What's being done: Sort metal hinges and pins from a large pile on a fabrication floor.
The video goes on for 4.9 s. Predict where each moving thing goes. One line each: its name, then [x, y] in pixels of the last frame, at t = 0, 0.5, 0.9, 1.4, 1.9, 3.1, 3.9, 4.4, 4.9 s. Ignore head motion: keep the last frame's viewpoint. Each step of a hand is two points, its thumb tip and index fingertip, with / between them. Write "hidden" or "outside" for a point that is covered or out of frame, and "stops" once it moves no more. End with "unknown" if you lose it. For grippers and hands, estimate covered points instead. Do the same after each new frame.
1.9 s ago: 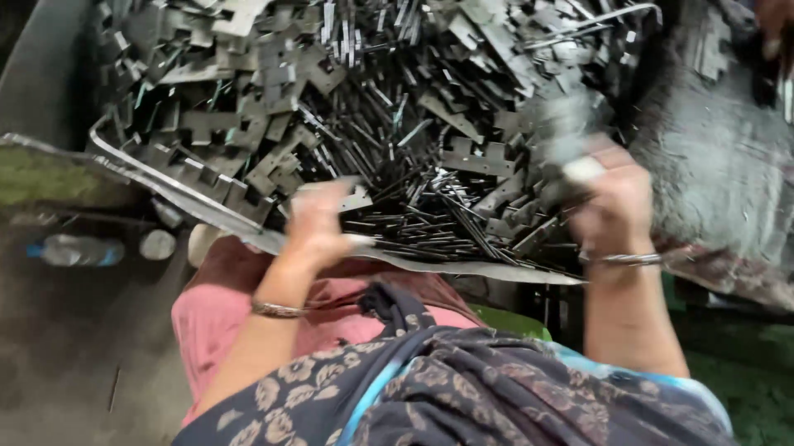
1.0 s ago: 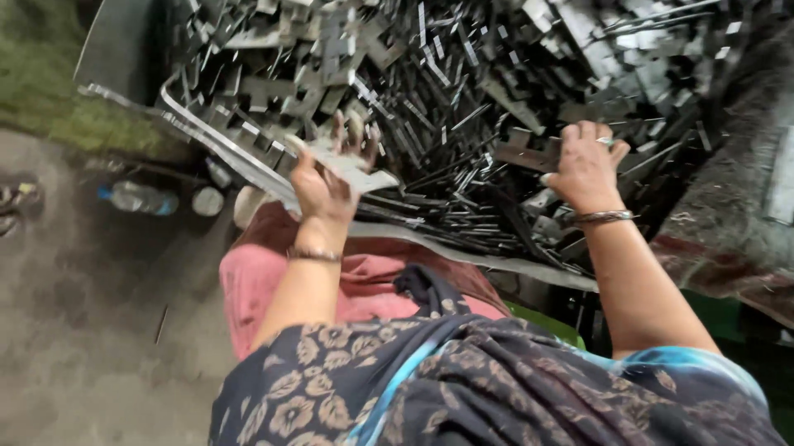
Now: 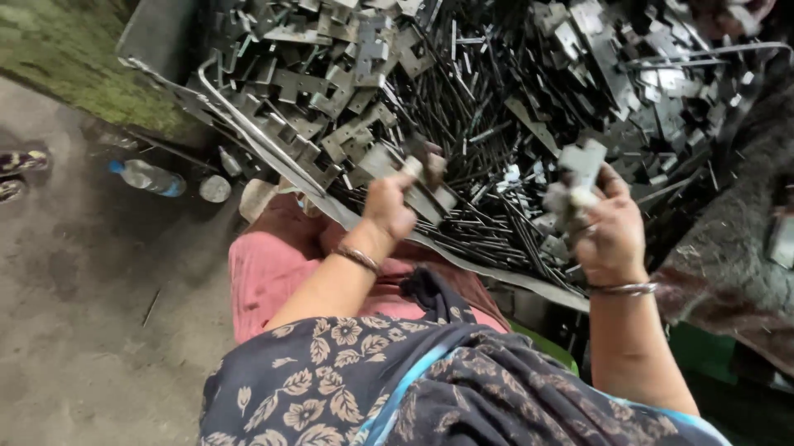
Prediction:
notched steel hinge leaf: [407, 182] [481, 189] outside outside hidden hidden hidden hidden hidden
notched steel hinge leaf: [577, 180] [493, 188] outside outside hidden hidden hidden hidden hidden
notched steel hinge leaf: hidden hidden hidden [371, 122] [362, 149] [384, 177] [597, 200] outside outside
notched steel hinge leaf: hidden hidden hidden hidden [563, 217] [524, 183] [609, 200] outside outside
notched steel hinge leaf: hidden hidden hidden hidden hidden hidden hidden [378, 180] [368, 152]
left hand: [415, 158]/[424, 148] [495, 193]/[494, 185] [359, 154]/[321, 125] [358, 145]/[351, 132] [317, 119]/[341, 99] [384, 151]/[400, 141] [407, 184]/[392, 136] [381, 179]/[367, 144] [381, 155]/[370, 140]
right hand: [583, 189]/[590, 162] [502, 231]/[499, 196] outside [589, 217]/[587, 176] [578, 206]/[571, 200] [517, 209]/[516, 172] [605, 224]/[578, 184] outside [561, 228]/[546, 195]

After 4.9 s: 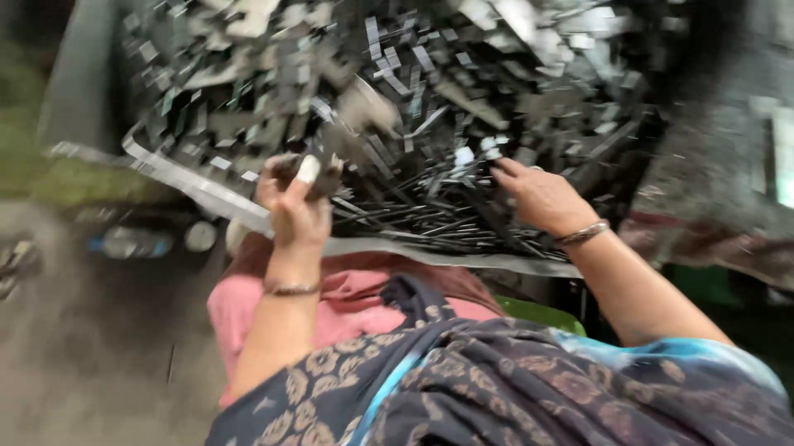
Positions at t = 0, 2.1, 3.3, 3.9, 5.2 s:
notched steel hinge leaf: [304, 173] [337, 162] hidden outside hidden
notched steel hinge leaf: hidden [487, 102] hidden outside hidden
notched steel hinge leaf: hidden hidden hidden [401, 162] [331, 166]
left hand: [317, 173]/[302, 162] [353, 139]/[360, 132] [316, 150]/[307, 116] [392, 181]/[389, 153] [342, 170]/[328, 146]
right hand: [521, 197]/[498, 168] [502, 122]/[489, 97] unknown

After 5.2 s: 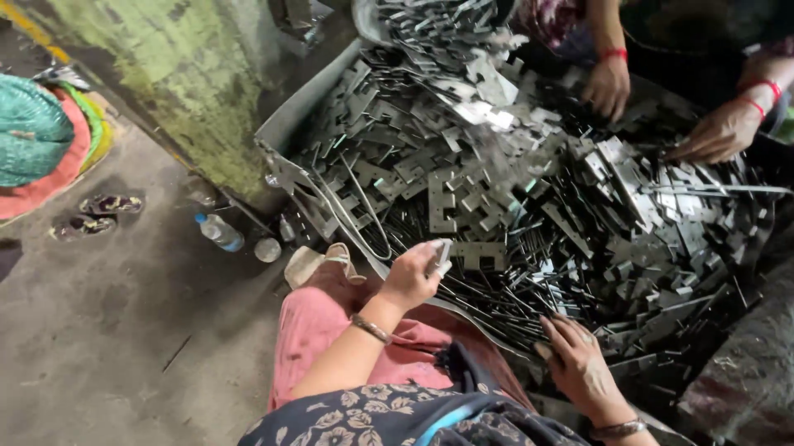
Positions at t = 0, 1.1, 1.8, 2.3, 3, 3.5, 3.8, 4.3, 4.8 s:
U-shaped metal rake hook: [360, 211] [360, 211] [370, 173] [493, 239] [491, 254] [492, 270] [485, 272] [543, 233] [542, 247]
notched steel hinge leaf: [438, 258] [302, 269] [311, 269] [316, 267] [311, 272] [314, 269] stops
left hand: [445, 264]/[444, 241] [297, 248]/[302, 251] [310, 247]/[314, 250] [321, 248]/[327, 244] [316, 254]/[312, 245] [318, 251]/[323, 245] [319, 250]/[324, 244] [322, 248]/[328, 244] [325, 247]/[330, 245]
right hand: [540, 348]/[544, 317] [498, 274]/[501, 250] [414, 199]/[408, 190] [515, 272]/[483, 235] [514, 282]/[515, 233] [511, 294]/[505, 274] [505, 285]/[497, 260] [567, 267]/[573, 243] [557, 296]/[577, 243]

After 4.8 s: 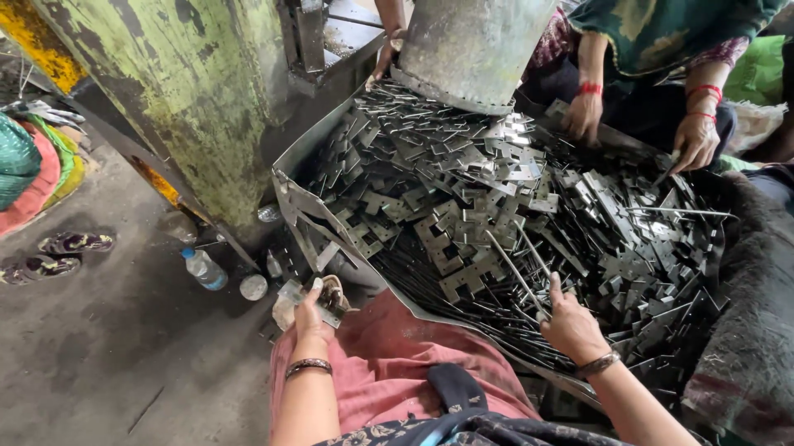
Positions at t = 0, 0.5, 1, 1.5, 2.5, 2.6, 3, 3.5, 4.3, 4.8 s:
U-shaped metal rake hook: [527, 275] [512, 281] [513, 282] [470, 317] [555, 197] [556, 183] [528, 177] [508, 214] [406, 271] [495, 184]
left hand: [319, 282]/[323, 280] [319, 281]/[324, 281] [319, 283]/[323, 281] [317, 283]/[318, 278] [324, 286]/[313, 277] [324, 285]/[314, 277] [330, 283]/[331, 282] [338, 280]/[337, 281] [324, 280]/[327, 280] [333, 282]/[333, 281]
right hand: [544, 320]/[558, 270] [529, 325]/[543, 276] [528, 327]/[542, 278] [513, 349]/[505, 301] [547, 235]/[551, 220] [547, 215]/[548, 207] [514, 202]/[524, 207] [504, 259]/[524, 233] [424, 306]/[433, 262] [479, 214]/[493, 194]

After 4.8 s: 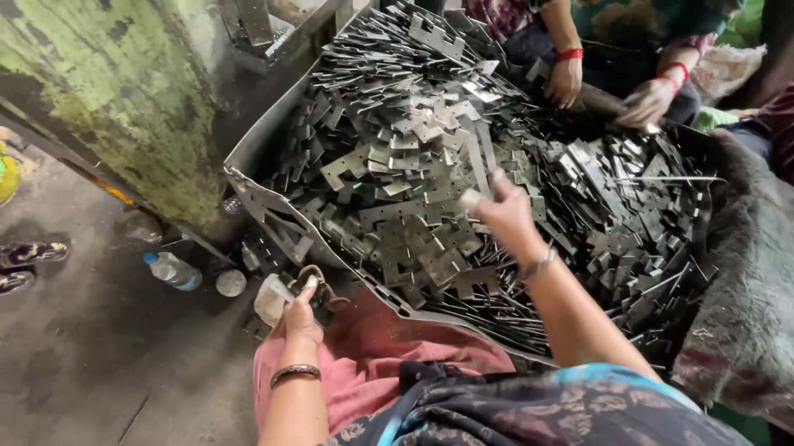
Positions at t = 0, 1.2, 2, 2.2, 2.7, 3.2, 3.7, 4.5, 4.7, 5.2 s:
U-shaped metal rake hook: [481, 161] [374, 209] [427, 187] [406, 180] [338, 162] [321, 192] stops
notched steel hinge leaf: [292, 297] [284, 294] [337, 273] [322, 277] [295, 281] [271, 282] [535, 263] [571, 277] [578, 276] [614, 234]
notched steel hinge leaf: hidden hidden hidden hidden hidden hidden [640, 298] [692, 243] [680, 250] [672, 249]
left hand: [313, 279]/[313, 276] [308, 277]/[310, 275] [321, 274]/[321, 269] [319, 275]/[318, 270] [321, 272]/[320, 271] [272, 282]/[266, 274] [440, 296]/[450, 280] [480, 321]/[483, 319] [483, 326]/[491, 320] [496, 311]/[503, 295]
right hand: [467, 198]/[481, 174] [406, 263]/[414, 209] [436, 244]/[464, 197] [419, 229]/[438, 183] [369, 208]/[378, 150] [507, 264]/[499, 220] [599, 334]/[590, 318] [619, 315]/[618, 300] [607, 313]/[618, 291] [599, 328]/[598, 313]

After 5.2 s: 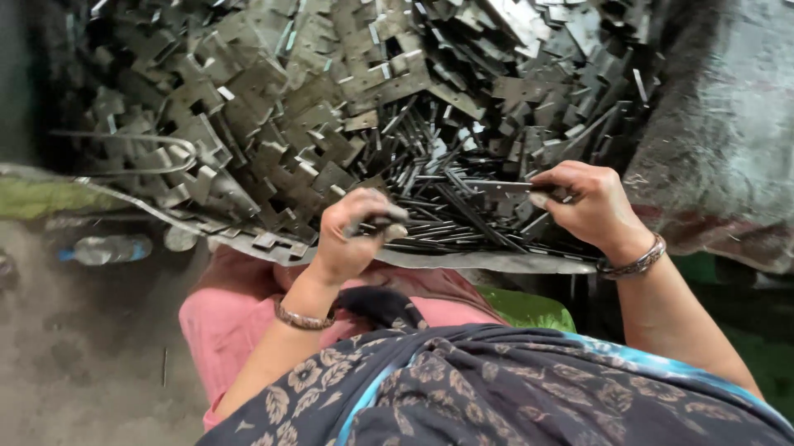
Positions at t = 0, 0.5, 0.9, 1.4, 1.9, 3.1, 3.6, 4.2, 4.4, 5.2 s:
notched steel hinge leaf: [370, 217] [309, 229] [428, 180] outside outside outside hidden hidden hidden hidden
notched steel hinge leaf: [509, 187] [349, 202] [447, 163] outside outside outside hidden hidden hidden hidden
notched steel hinge leaf: hidden hidden hidden [371, 181] [364, 159] [321, 152] [312, 189] [376, 172] [390, 184] [377, 198]
small bunch of steel pins: hidden hidden hidden hidden hidden outside [446, 87] [442, 111] [447, 118] hidden
left hand: [394, 230]/[396, 210] [340, 185]/[372, 161] [423, 209]/[422, 176] [372, 192]/[362, 155] [379, 175]/[368, 155] [318, 182]/[307, 158] [293, 182]/[296, 161] [382, 177]/[374, 151] [384, 197]/[389, 166] [355, 207]/[367, 185]
right hand: [533, 200]/[530, 182] [460, 211]/[452, 186] [467, 210]/[455, 176] outside [534, 188]/[536, 157] outside [466, 97]/[477, 96] [457, 128]/[465, 122] [465, 132]/[467, 118] [509, 193]/[498, 158]

